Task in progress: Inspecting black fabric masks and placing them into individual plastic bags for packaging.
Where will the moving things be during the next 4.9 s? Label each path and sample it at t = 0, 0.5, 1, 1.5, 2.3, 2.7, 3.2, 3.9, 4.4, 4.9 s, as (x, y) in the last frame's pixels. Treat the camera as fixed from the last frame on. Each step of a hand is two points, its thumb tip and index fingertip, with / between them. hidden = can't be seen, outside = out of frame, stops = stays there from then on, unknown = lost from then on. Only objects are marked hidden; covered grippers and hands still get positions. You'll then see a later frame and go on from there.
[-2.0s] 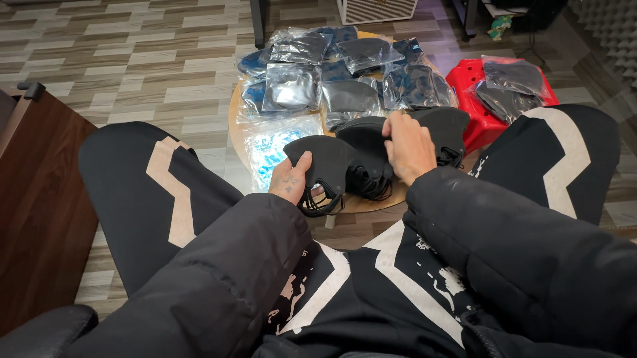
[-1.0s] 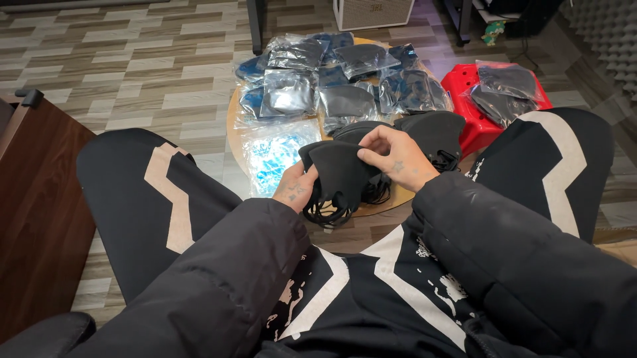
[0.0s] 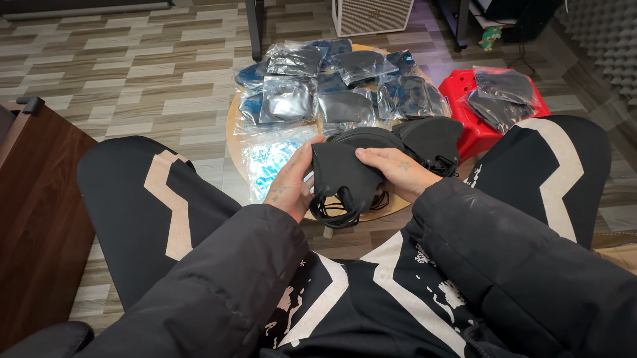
stack of black fabric masks: (342, 177) (344, 177) (319, 173) (320, 174) (319, 173) (314, 169) (321, 173) (343, 177) stops
black fabric mask: (343, 173) (344, 173) (321, 169) (321, 170) (320, 169) (313, 165) hidden hidden hidden hidden
black fabric mask: hidden hidden (361, 149) (361, 149) (368, 146) (356, 170) (340, 176) (344, 173) (343, 172) (344, 177)
left hand: (308, 143)/(321, 137) (317, 145)/(328, 144) (308, 164)/(299, 167) (309, 164)/(296, 167) (307, 163)/(294, 164) (310, 158)/(298, 159) (329, 159)/(319, 158) (310, 142)/(319, 141) (309, 145)/(320, 139) (336, 166)/(329, 166)
right hand: (358, 152)/(351, 166) (356, 151)/(353, 165) (373, 164)/(373, 162) (373, 176)/(374, 162) (395, 139)/(395, 133) (375, 153)/(371, 145) (357, 162)/(362, 160) (357, 152)/(350, 163) (352, 151)/(351, 169) (348, 155)/(348, 163)

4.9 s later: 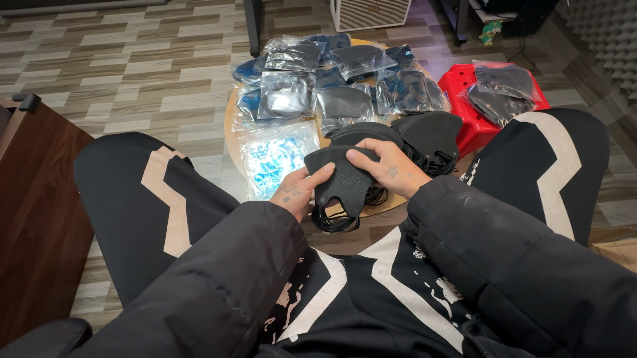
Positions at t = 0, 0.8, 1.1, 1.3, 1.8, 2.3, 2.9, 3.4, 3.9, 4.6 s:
stack of black fabric masks: (342, 177) (354, 158) (365, 151) (365, 153) (364, 154) (365, 154) (365, 152) (364, 153) (363, 153) (369, 106)
clear plastic bag: (279, 159) (279, 159) (279, 159) (279, 159) (279, 159) (286, 161) (286, 163) (286, 165) (280, 163) (287, 126)
left hand: (334, 162)/(328, 163) (308, 152)/(299, 151) (299, 175)/(279, 166) (309, 186)/(289, 176) (286, 177)/(272, 172) (280, 174)/(269, 171) (249, 163)/(250, 170) (278, 159)/(272, 163) (275, 150)/(272, 153) (291, 132)/(281, 128)
right hand: (347, 151)/(347, 160) (358, 146)/(360, 147) (368, 140)/(371, 142) (369, 141)/(372, 143) (369, 141)/(372, 142) (371, 141)/(374, 141) (371, 141)/(374, 141) (371, 142)/(373, 142) (371, 141)/(374, 141) (378, 98)/(375, 86)

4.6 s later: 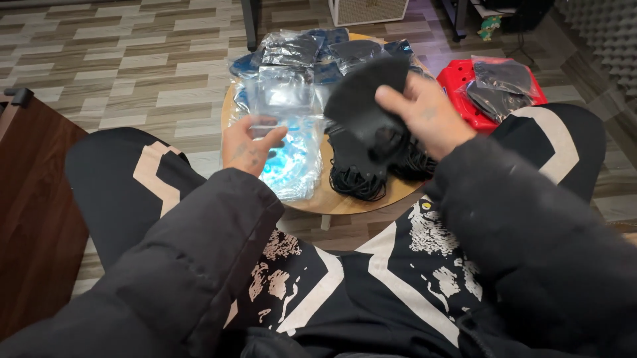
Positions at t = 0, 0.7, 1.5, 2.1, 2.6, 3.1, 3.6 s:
stack of black fabric masks: (366, 101) (351, 85) (344, 152) (338, 156) (329, 157) (325, 152) (333, 119)
clear plastic bag: (284, 121) (304, 114) (340, 143) (336, 146) (327, 151) (326, 139) (333, 102)
left hand: (288, 128)/(278, 124) (317, 136)/(304, 119) (340, 143)/(331, 125) (314, 138)/(304, 123) (322, 132)/(309, 122) (312, 121)/(289, 118) (307, 102)/(298, 100)
right hand: (375, 94)/(372, 81) (355, 75)/(341, 61) (352, 145)/(350, 143) (351, 147)/(355, 151) (327, 151)/(328, 154) (352, 125)/(349, 131) (338, 155)/(337, 156)

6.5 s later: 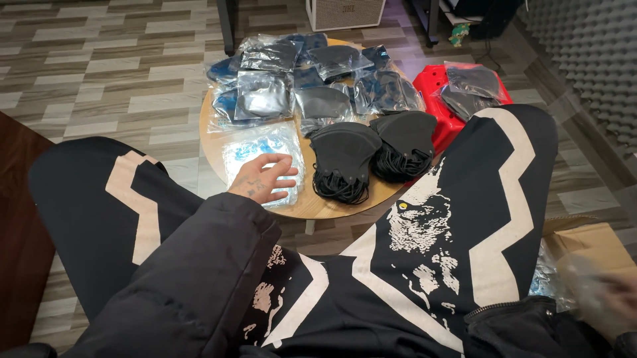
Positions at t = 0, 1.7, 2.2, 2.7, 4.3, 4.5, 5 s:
left hand: (291, 159)/(289, 159) (292, 175)/(288, 175) (294, 175)/(290, 176) (293, 176)/(290, 177) (252, 145)/(248, 180) (267, 154)/(269, 169) (284, 164)/(279, 188)

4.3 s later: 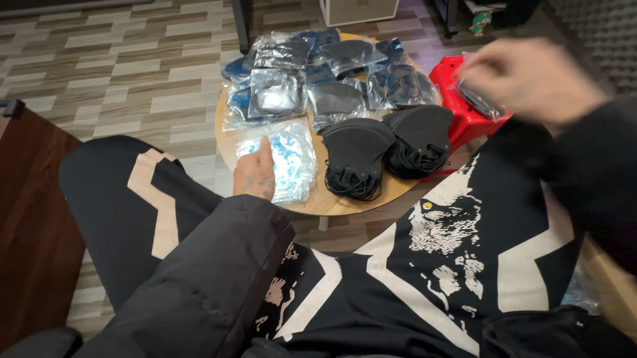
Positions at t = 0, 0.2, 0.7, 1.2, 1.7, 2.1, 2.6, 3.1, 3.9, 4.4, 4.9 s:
black fabric mask: (356, 145) (356, 145) (356, 145) (349, 139) (365, 134) (346, 143) (297, 166) (298, 166) (299, 165) (295, 160) (313, 172)
black fabric mask: hidden hidden hidden hidden hidden hidden (350, 139) (350, 139) (352, 140) (341, 172) (324, 170)
left hand: (263, 138)/(260, 172) (278, 146)/(281, 162) (295, 156)/(291, 181) (297, 160)/(294, 184) (298, 160)/(295, 183) (330, 143)/(317, 140) (288, 158)/(277, 164) (288, 159)/(277, 165) (283, 159)/(275, 166) (290, 149)/(285, 158) (303, 134)/(306, 155)
right hand: (468, 72)/(466, 77) (385, 131)/(386, 128) (366, 168)/(364, 153) (374, 140)/(375, 132) (390, 124)/(392, 119) (366, 130)/(364, 122) (366, 155)/(362, 149) (366, 168)/(366, 153) (374, 148)/(375, 141) (357, 152)/(350, 142) (338, 154)/(341, 150)

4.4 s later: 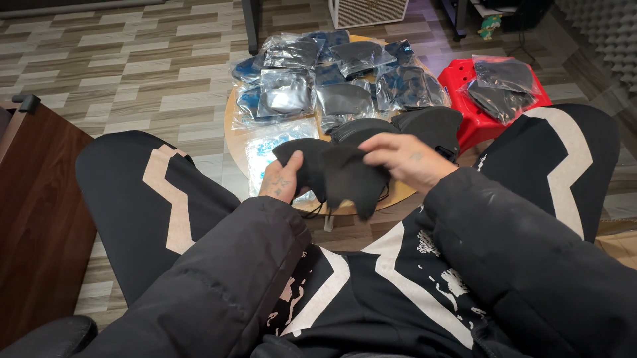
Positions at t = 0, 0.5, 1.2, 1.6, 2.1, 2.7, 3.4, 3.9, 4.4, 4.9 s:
black fabric mask: (308, 163) (326, 175) hidden hidden hidden hidden hidden hidden hidden hidden
black fabric mask: (352, 176) (335, 174) (338, 169) (339, 173) (309, 170) (312, 170) (311, 169) (303, 156) hidden hidden
black fabric mask: hidden hidden hidden hidden (363, 143) (363, 143) (380, 135) (328, 175) (332, 170) (336, 165)
left hand: (303, 151)/(297, 160) (318, 137)/(318, 159) (303, 135)/(315, 132) (305, 134)/(320, 136) (297, 157)/(291, 168) (301, 156)/(292, 165) (300, 154)/(292, 163) (317, 148)/(310, 155) (309, 134)/(311, 155) (299, 134)/(312, 129)
right hand: (369, 158)/(362, 147) (350, 159)/(353, 155) (356, 152)/(348, 162) (352, 151)/(347, 165) (367, 157)/(367, 160) (373, 167)/(376, 155) (400, 123)/(397, 118) (350, 158)/(349, 153) (352, 154)/(356, 152) (354, 149)/(345, 161)

